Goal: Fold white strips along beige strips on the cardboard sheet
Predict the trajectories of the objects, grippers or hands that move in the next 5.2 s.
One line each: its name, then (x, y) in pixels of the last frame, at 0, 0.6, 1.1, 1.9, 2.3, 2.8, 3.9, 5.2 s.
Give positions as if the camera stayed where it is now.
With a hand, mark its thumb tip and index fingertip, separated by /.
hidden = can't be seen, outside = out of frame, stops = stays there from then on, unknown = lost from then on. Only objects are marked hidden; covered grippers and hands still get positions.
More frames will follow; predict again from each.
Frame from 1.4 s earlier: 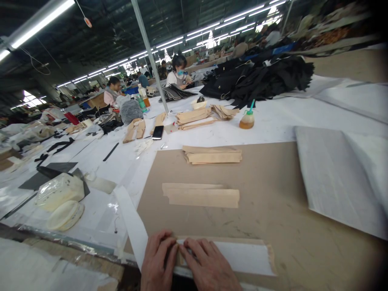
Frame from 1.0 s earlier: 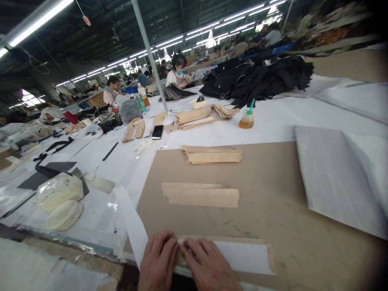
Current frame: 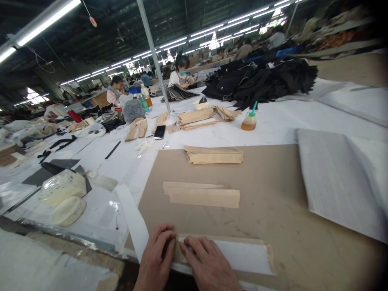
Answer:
left hand: (172, 241)/(176, 239) (175, 240)/(175, 242) (176, 237)/(176, 241) (171, 236)/(176, 238) (172, 229)/(172, 235) (171, 245)/(172, 239) (174, 245)/(176, 237) (173, 251)/(178, 244)
right hand: (189, 259)/(181, 245) (189, 261)/(181, 244) (188, 264)/(182, 247) (187, 264)/(187, 252) (188, 263)/(185, 247) (194, 260)/(182, 246) stops

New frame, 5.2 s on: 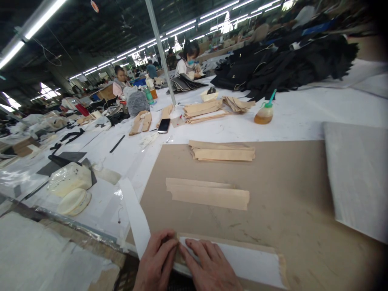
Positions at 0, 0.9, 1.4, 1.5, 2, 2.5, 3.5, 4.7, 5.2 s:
beige strip with white lining: (230, 260) (232, 260) (232, 262) (234, 262) (206, 260) (199, 257) (202, 262) (246, 285) outside
left hand: (173, 251)/(178, 243) (175, 253)/(185, 244) (174, 252)/(175, 234) (176, 254)/(175, 228) (174, 249)/(177, 232) (171, 237)/(175, 235) (180, 248)/(182, 245) (228, 276)/(241, 266) (248, 287)/(259, 280)
right hand: (189, 258)/(181, 245) (192, 258)/(182, 247) (194, 251)/(188, 228) (193, 251)/(187, 234) (191, 248)/(186, 243) (189, 240)/(185, 240) (213, 256)/(198, 250) (264, 288)/(256, 277) outside/(263, 282)

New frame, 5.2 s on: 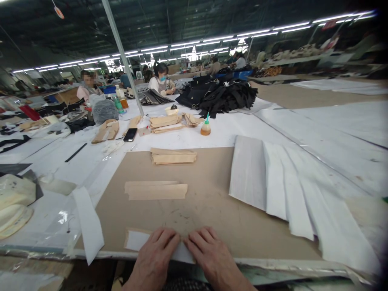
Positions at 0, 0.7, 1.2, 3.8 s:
beige strip with white lining: (179, 251) (172, 248) (162, 249) (162, 247)
left hand: (172, 247)/(181, 241) (172, 246)/(176, 239) (185, 239)/(191, 235) (140, 256)/(141, 234)
right hand: (187, 252)/(184, 242) (191, 235)/(190, 228) (199, 254)/(193, 243) (208, 262)/(186, 239)

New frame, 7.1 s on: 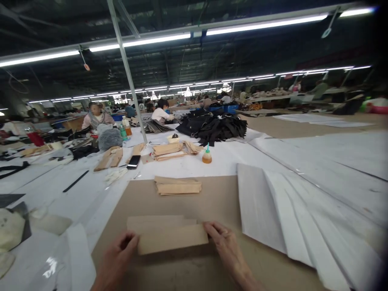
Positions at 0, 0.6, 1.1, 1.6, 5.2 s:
beige strip with white lining: (173, 238) (174, 194) (176, 192) stops
flat beige strip: (167, 224) (167, 224) (166, 227) (165, 231) outside
left hand: (138, 235)/(137, 244) (150, 189)/(147, 188) unknown
right hand: (206, 222)/(202, 232) (197, 185)/(196, 188) unknown

